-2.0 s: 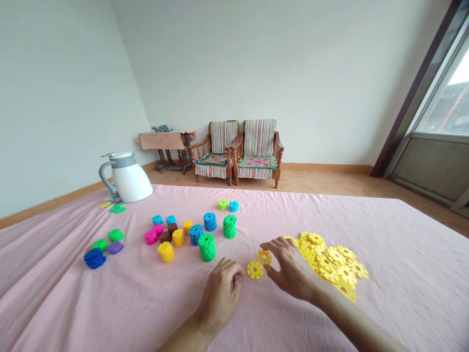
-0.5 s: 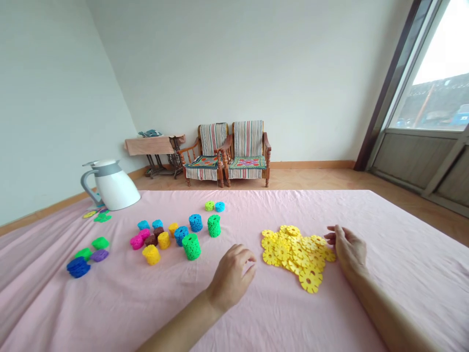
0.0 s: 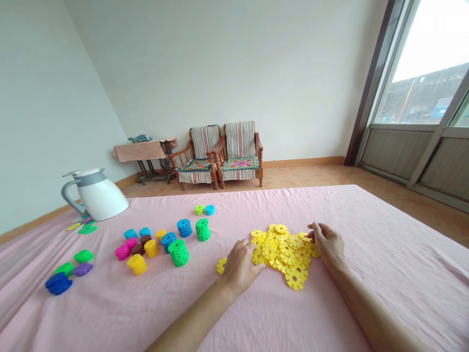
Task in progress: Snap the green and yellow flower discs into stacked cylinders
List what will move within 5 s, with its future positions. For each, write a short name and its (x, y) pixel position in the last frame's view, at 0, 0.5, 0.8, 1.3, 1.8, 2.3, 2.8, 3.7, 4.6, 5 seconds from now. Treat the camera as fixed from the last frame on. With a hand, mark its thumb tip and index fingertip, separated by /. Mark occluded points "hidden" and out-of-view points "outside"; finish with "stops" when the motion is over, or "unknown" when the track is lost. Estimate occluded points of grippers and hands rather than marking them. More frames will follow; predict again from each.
stack of yellow flower discs: (222, 266) (222, 266) (222, 266) (222, 266) (222, 266) (222, 266) (223, 266) (223, 268) (225, 252) (226, 251)
yellow flower disc: (258, 257) (220, 258) (223, 263) (223, 262) (223, 262) (223, 262) hidden hidden hidden hidden
yellow flower disc: hidden hidden (264, 256) (264, 256) (262, 252) (217, 260) (223, 263) (223, 266) (225, 251) (226, 250)
left hand: (263, 267)/(260, 257) (221, 264)/(223, 254) (222, 272)/(227, 265) (263, 267)/(265, 252) (263, 260)/(264, 248) (219, 268)/(219, 256) (220, 271)/(225, 262) (223, 273)/(225, 268) (223, 259)/(229, 250) (226, 259)/(230, 251)
right hand: (313, 224)/(308, 228) (312, 224)/(307, 228) (311, 224)/(307, 228) (313, 223)/(308, 227) (313, 223)/(307, 228) (312, 224)/(307, 228) (311, 224)/(307, 229) (309, 245)/(308, 252) (292, 267)/(296, 279) (277, 284)/(279, 296)

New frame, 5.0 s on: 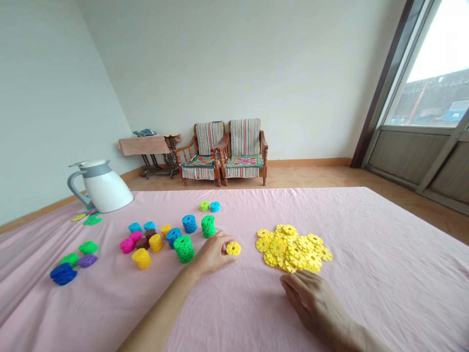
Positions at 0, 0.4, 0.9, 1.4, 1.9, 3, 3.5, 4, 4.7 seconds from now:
yellow flower disc: hidden (262, 245) (262, 243) (242, 239) (233, 246) (233, 247) hidden hidden hidden
yellow flower disc: hidden hidden hidden hidden hidden (276, 247) (244, 235) (233, 246) hidden
left hand: (232, 257)/(236, 249) (237, 253)/(238, 237) (264, 253)/(268, 241) (241, 245)/(249, 234) (232, 252)/(238, 247) (282, 257)/(281, 243) (246, 243)/(251, 233) (231, 253)/(238, 249) (259, 237)/(273, 233)
right hand: (286, 286)/(288, 299) (302, 263)/(303, 272) (320, 245)/(315, 248) (318, 247)/(315, 253) (316, 247)/(316, 256) stops

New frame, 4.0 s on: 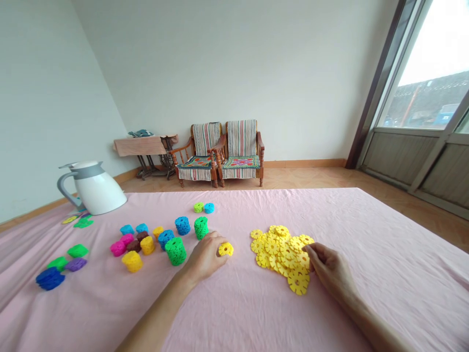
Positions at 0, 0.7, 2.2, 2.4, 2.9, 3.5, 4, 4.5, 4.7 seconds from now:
yellow flower disc: (256, 235) (257, 234) (226, 247) (226, 248) (223, 247) hidden hidden hidden hidden
yellow flower disc: hidden hidden (256, 248) (256, 248) (256, 248) (225, 244) (226, 247) stops
left hand: (223, 255)/(231, 251) (253, 238)/(266, 235) (225, 254)/(231, 250) (226, 254)/(233, 244) (258, 256)/(265, 245) (225, 249)/(232, 239) (227, 253)/(234, 241) (272, 257)/(277, 242) (277, 258)/(280, 243)

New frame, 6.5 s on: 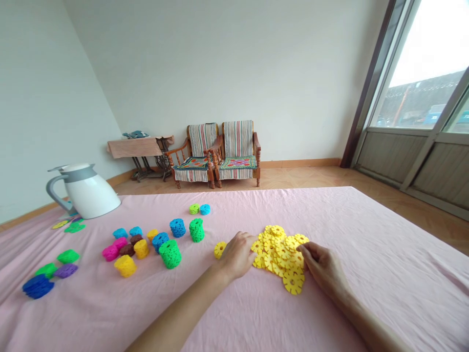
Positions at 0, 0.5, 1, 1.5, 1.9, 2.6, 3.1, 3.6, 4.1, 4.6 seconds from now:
yellow flower disc: (257, 247) (258, 246) (257, 247) (256, 251) (220, 244) (221, 248) stops
left hand: (255, 254)/(260, 248) (256, 250)/(258, 249) (253, 254)/(264, 244) (258, 262)/(258, 248) (218, 250)/(223, 242) (216, 254)/(224, 243) (218, 256)/(226, 239) (215, 258)/(216, 247) (207, 269)/(217, 263) (207, 269)/(216, 265)
right hand: (300, 247)/(298, 257) (299, 248)/(299, 259) (299, 248)/(299, 259) (299, 248)/(300, 260) (299, 248)/(299, 259) (298, 248)/(299, 258) (298, 249)/(299, 259) (295, 253)/(290, 253) (244, 266)/(234, 263) (244, 266)/(230, 260)

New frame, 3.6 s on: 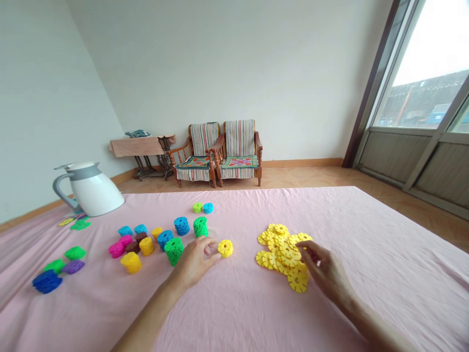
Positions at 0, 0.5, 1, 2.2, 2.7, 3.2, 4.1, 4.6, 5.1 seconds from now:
left hand: (220, 256)/(220, 245) (213, 266)/(222, 260) (212, 266)/(221, 262) (223, 259)/(239, 242) (223, 254)/(236, 249) (231, 258)/(241, 240) (248, 258)/(252, 250) (260, 265)/(266, 255) (264, 272)/(265, 258)
right hand: (300, 251)/(295, 251) (249, 263)/(239, 260) (248, 264)/(235, 257) (341, 251)/(334, 247) (339, 251)/(332, 247) stops

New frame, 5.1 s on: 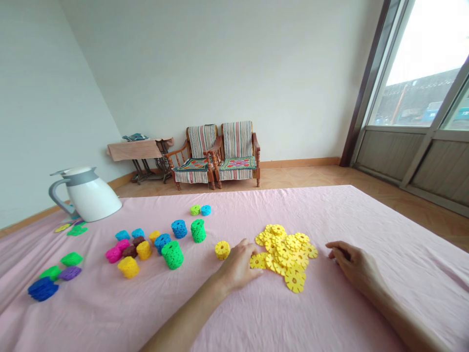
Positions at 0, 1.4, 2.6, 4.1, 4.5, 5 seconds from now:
yellow flower disc: (257, 261) (208, 288) (221, 247) stops
left hand: (261, 273)/(262, 259) (206, 296)/(212, 288) (220, 252)/(225, 234) (218, 262)/(215, 257) (243, 272)/(245, 268) (269, 273)/(271, 259)

